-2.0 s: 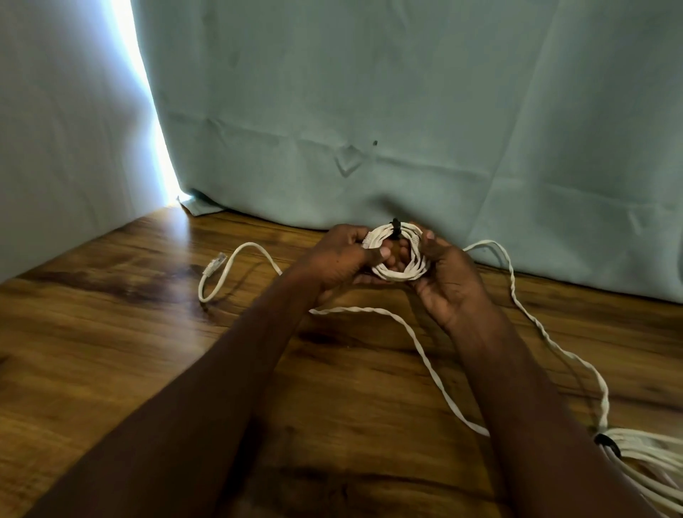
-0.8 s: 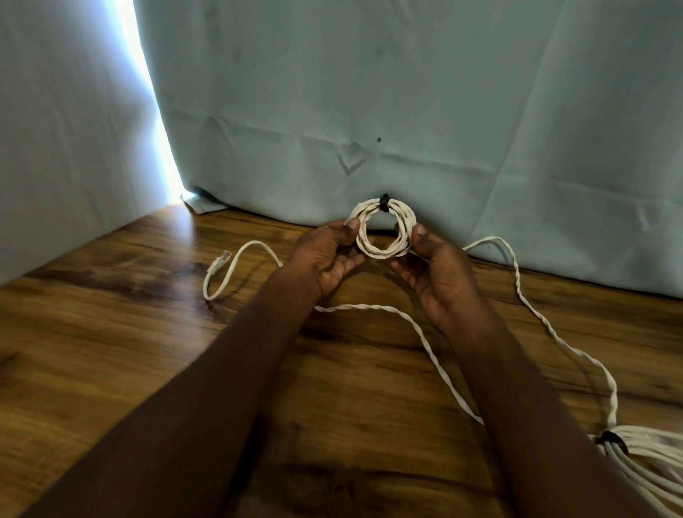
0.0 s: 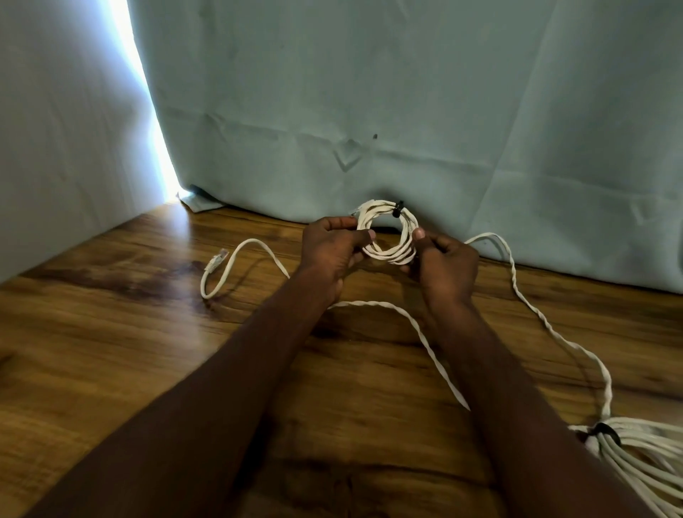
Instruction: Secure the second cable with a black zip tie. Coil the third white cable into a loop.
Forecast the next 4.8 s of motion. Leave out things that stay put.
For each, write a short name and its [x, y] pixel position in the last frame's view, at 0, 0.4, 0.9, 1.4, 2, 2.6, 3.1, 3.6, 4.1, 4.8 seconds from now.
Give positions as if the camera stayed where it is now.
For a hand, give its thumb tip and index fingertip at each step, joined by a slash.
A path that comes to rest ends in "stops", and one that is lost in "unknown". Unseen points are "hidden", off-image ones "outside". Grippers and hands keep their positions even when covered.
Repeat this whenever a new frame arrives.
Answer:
small white cable coil with black tie: [387, 232] [377, 219] [436, 221] outside outside outside outside hidden hidden hidden
twisted white cable: [444, 374] [444, 374] [444, 374] [444, 374] [444, 374] [458, 395] [465, 381] [332, 266] [353, 351] [402, 382]
left hand: [373, 240]/[363, 228] [365, 219]/[352, 219] [413, 215]/[421, 220] outside outside [413, 377]/[410, 365] [310, 259]/[310, 257] [237, 204]/[238, 212] [260, 210]/[259, 200] [296, 217]/[288, 242]
right hand: [416, 232]/[412, 231] [388, 230]/[401, 211] [474, 260]/[476, 201] outside outside [680, 400]/[656, 387] [322, 269]/[320, 259] [337, 277]/[338, 225] [266, 240]/[264, 237] [334, 253]/[327, 201]

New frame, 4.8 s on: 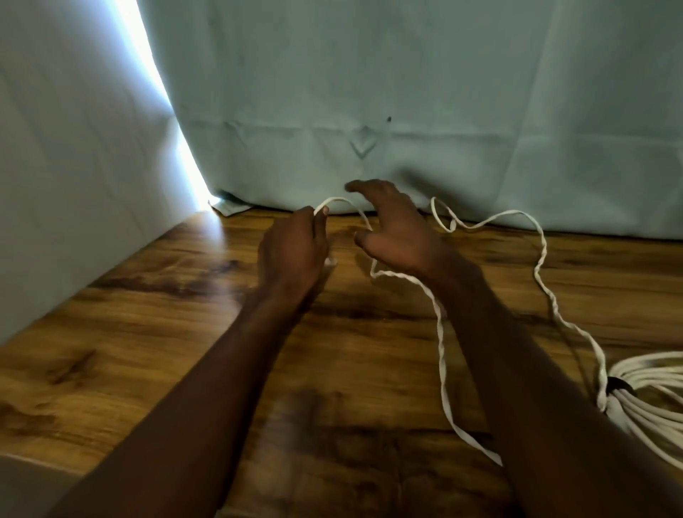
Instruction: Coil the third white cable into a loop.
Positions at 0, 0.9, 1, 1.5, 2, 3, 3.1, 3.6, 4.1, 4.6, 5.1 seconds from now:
twisted white cable: [442, 358] [431, 327] [430, 325] [482, 305] [406, 308] [411, 256] [420, 255] [374, 282] [369, 281] [335, 225] [363, 230]
left hand: [321, 208]/[316, 233] [304, 176]/[313, 190] [291, 173]/[314, 172] [323, 203]/[340, 231] [337, 213]/[344, 241] [312, 184]/[329, 219] [322, 197]/[326, 239] [341, 198]/[358, 218] [348, 208]/[374, 233] [318, 174]/[364, 185] [356, 193]/[387, 210]
right hand: [361, 239]/[350, 189] [324, 243]/[327, 239] [303, 272]/[310, 251] [329, 262]/[316, 266] [372, 191]/[365, 207] [338, 215]/[316, 222] [355, 214]/[327, 219] [366, 188]/[359, 199] [366, 179]/[365, 188] [355, 214]/[342, 229] [405, 200]/[394, 221]

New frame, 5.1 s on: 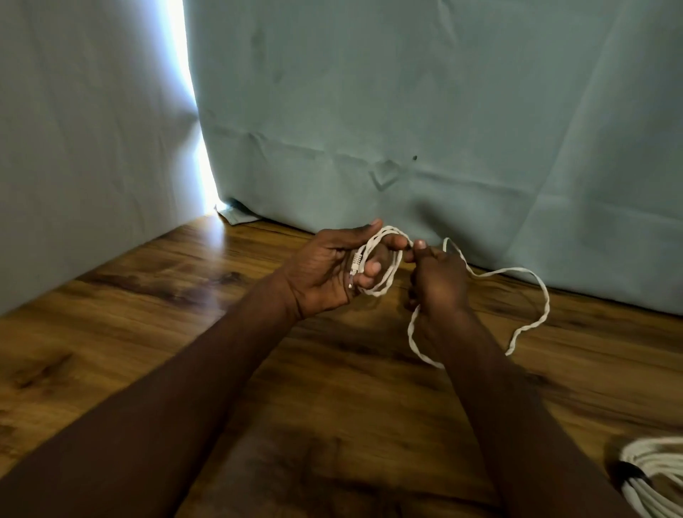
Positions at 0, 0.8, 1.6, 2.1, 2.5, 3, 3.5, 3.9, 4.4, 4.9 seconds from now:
twisted white cable: [382, 265] [345, 272] [313, 211] [331, 256] [355, 250] [370, 279] [356, 246] [295, 218] [347, 267] [336, 226]
left hand: [377, 226]/[408, 249] [341, 226]/[349, 251] [296, 180]/[334, 171] [341, 237]/[332, 270] [358, 211]/[364, 247] [378, 252]/[378, 273] [351, 205]/[359, 221] [280, 177]/[296, 190] [355, 232]/[350, 270] [324, 190]/[329, 203]
right hand: [421, 239]/[408, 258] [323, 274]/[331, 287] [322, 273]/[326, 306] [318, 271]/[332, 286] [392, 215]/[390, 226] [402, 210]/[399, 226] [395, 223]/[380, 258] [306, 297]/[321, 320] [386, 222]/[384, 234] [353, 254]/[343, 258]

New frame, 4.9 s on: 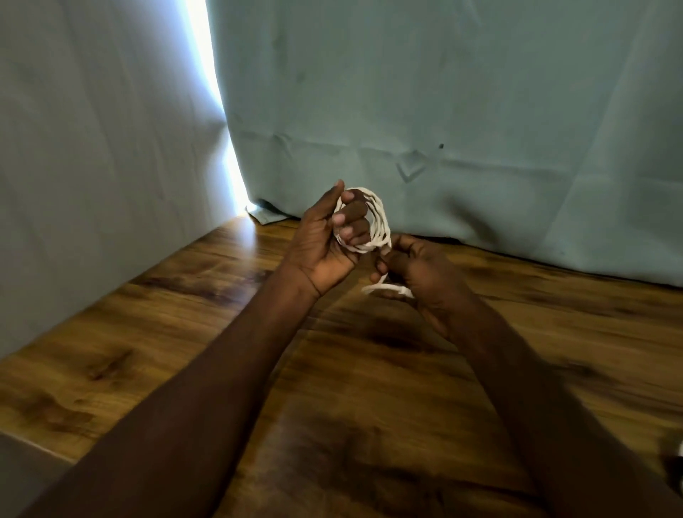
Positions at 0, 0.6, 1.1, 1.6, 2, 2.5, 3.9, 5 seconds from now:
twisted white cable: [364, 222] [362, 261] [389, 269] [409, 264] [413, 265] [408, 258] [402, 265] [476, 267]
left hand: [350, 187]/[356, 200] [375, 225]/[375, 253] [392, 219]/[400, 260] [407, 252]/[425, 259] [402, 238]/[420, 254] [396, 241]/[402, 238] [401, 231]/[417, 250] [477, 236]/[476, 234]
right hand: [382, 249]/[372, 253] [378, 229]/[376, 243] [408, 214]/[402, 234] [435, 219]/[423, 236] [428, 226]/[412, 239] [432, 236]/[428, 229] [419, 235]/[405, 233] [509, 215]/[505, 201]

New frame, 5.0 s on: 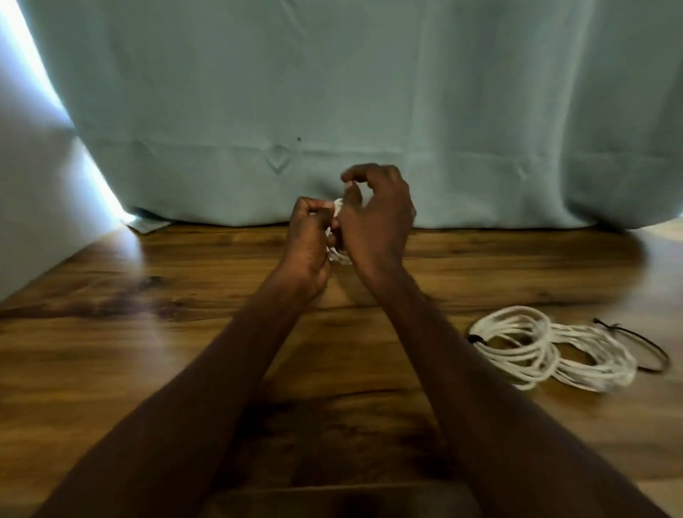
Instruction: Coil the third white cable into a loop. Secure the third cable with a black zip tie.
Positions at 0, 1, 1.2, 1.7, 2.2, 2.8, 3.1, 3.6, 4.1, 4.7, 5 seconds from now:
twisted white cable: [336, 235] [415, 261] [368, 232] [269, 236] [275, 237] [254, 234] [241, 227] [299, 236] [314, 238] [299, 239] [291, 240]
black zip tie: [638, 345] [610, 270] [465, 233] [288, 256] [307, 246] [281, 224] [256, 274] [303, 274] [310, 276] [289, 276] [293, 280]
left hand: [336, 211]/[333, 208] [403, 238]/[400, 237] [351, 212]/[347, 211] [246, 218]/[246, 216] [255, 216]/[255, 216] [230, 215]/[230, 214] [217, 205]/[217, 208] [286, 220]/[285, 223] [304, 210]/[301, 228] [285, 223]/[287, 223] [272, 219]/[274, 224]
right hand: [348, 189]/[342, 178] [599, 236]/[593, 233] [450, 209]/[444, 198] [289, 254]/[281, 244] [312, 223]/[311, 224] [299, 241]/[299, 240] [280, 271]/[277, 270] [300, 248]/[294, 248] [307, 252]/[308, 244] [300, 257]/[291, 241] [298, 245]/[314, 229]

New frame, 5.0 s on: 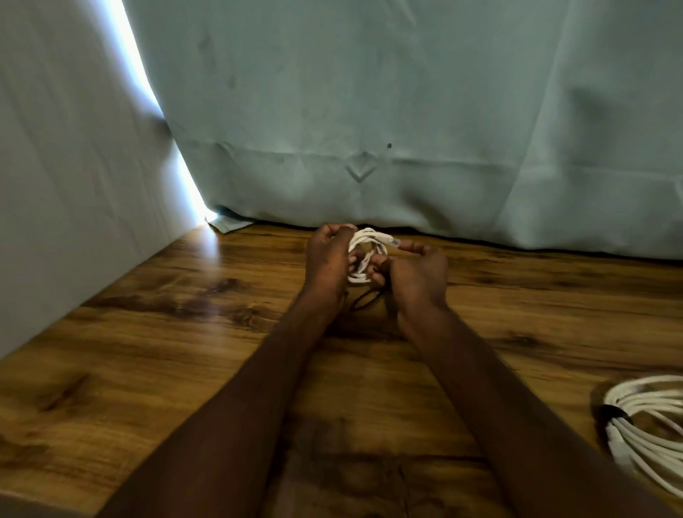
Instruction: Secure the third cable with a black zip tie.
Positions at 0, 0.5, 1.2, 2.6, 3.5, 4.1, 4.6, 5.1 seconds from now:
twisted white cable: [368, 253] [345, 247] [359, 252] [394, 249] [378, 247] [343, 244] [359, 252] [353, 266]
black zip tie: [367, 298] [381, 306] [360, 314] [387, 301] [359, 218] [301, 224] [325, 223] [335, 209]
left hand: [350, 229]/[351, 235] [321, 219]/[323, 223] [336, 223]/[338, 227] [380, 222]/[378, 231] [359, 221]/[375, 233] [316, 216]/[327, 228] [340, 226]/[361, 234] [345, 213]/[360, 233]
right hand: [375, 260]/[394, 243] [393, 268]/[422, 286] [385, 291]/[388, 302] [385, 258]/[390, 263] [367, 251]/[363, 254] [353, 257]/[351, 256] [358, 263]/[355, 254] [358, 251]/[351, 238]

